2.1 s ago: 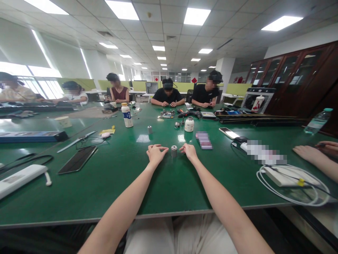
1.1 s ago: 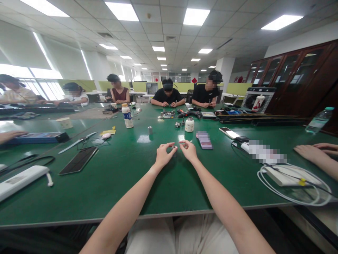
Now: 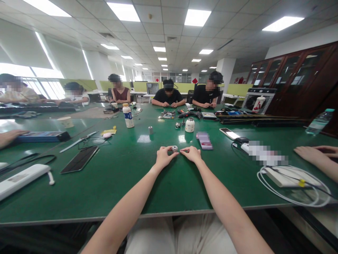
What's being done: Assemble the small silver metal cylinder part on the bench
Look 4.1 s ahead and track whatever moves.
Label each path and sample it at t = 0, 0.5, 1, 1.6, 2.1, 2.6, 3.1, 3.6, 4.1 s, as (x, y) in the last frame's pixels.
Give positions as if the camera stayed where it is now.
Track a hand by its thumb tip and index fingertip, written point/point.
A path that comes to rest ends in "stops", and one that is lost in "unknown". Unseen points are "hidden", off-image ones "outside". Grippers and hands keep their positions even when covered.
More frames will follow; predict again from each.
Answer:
left hand: (177, 153)/(175, 148) (177, 153)/(176, 147) (177, 153)/(175, 146) (169, 143)/(169, 144) (172, 145)/(172, 145) (173, 147)/(176, 145) (176, 152)/(175, 145) stops
right hand: (181, 151)/(180, 150) (176, 146)/(173, 145) (179, 142)/(177, 147) (179, 152)/(175, 149) (176, 156)/(174, 150) (177, 154)/(174, 149) (175, 146)/(174, 146) (180, 152)/(180, 152) (181, 146)/(179, 145)

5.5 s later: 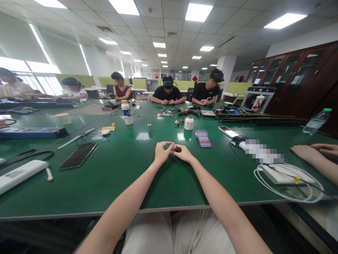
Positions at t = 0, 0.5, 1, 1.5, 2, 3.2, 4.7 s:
small silver metal cylinder: (174, 150) (173, 148) (172, 147) (173, 146) (173, 145) (172, 146) (172, 143)
left hand: (173, 144)/(173, 144) (168, 148)/(168, 148) (168, 146)/(169, 147) (171, 141)/(172, 142) (172, 142)/(174, 142) (168, 140)/(169, 140) (172, 146)/(171, 138)
right hand: (171, 153)/(169, 148) (170, 153)/(171, 148) (170, 150)/(171, 146) (170, 150)/(171, 147) (170, 151)/(171, 147) (169, 150)/(172, 147) (176, 144)/(171, 138)

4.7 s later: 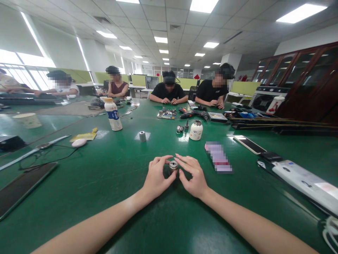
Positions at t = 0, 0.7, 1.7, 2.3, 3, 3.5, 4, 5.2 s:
left hand: (173, 171)/(173, 158) (172, 168)/(169, 159) (180, 175)/(180, 165) (175, 169)/(175, 160) (174, 161)/(176, 160) (166, 164)/(167, 163) (169, 160)/(171, 158) (173, 162)/(173, 161)
right hand: (181, 170)/(172, 159) (178, 169)/(177, 165) (179, 165)/(173, 162) (179, 173)/(173, 158) (177, 175)/(171, 163) (176, 175)/(170, 165) stops

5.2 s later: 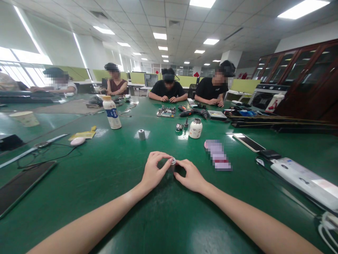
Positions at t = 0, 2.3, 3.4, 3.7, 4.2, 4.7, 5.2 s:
small silver metal cylinder: (173, 164) (169, 176) (173, 156) (173, 155) (173, 154) (172, 155) (175, 153)
left hand: (172, 160)/(173, 159) (125, 165)/(149, 132) (170, 148)/(170, 148) (172, 150)/(173, 149) (172, 151)/(175, 148) (170, 147)/(170, 147) (168, 152)/(166, 153)

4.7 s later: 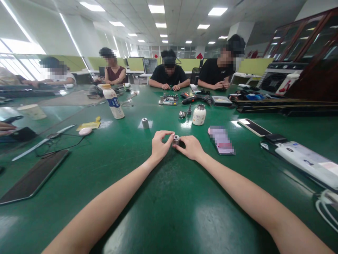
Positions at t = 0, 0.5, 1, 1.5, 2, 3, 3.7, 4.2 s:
left hand: (173, 134)/(174, 134) (172, 139)/(170, 140) (177, 136)/(178, 134) (176, 136)/(180, 134) (178, 136)/(179, 134) (171, 133)/(172, 133) (176, 135)/(179, 134) (177, 135)/(179, 135)

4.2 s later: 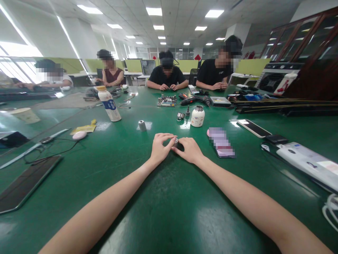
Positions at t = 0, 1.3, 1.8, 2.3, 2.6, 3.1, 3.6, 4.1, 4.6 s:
left hand: (175, 139)/(177, 138) (173, 139)/(176, 137) (167, 138)/(167, 139) (170, 136)/(171, 136) (174, 139)/(175, 138) (174, 139)/(176, 138) (175, 140)/(176, 139) (174, 138)/(176, 139) (169, 139)/(167, 140)

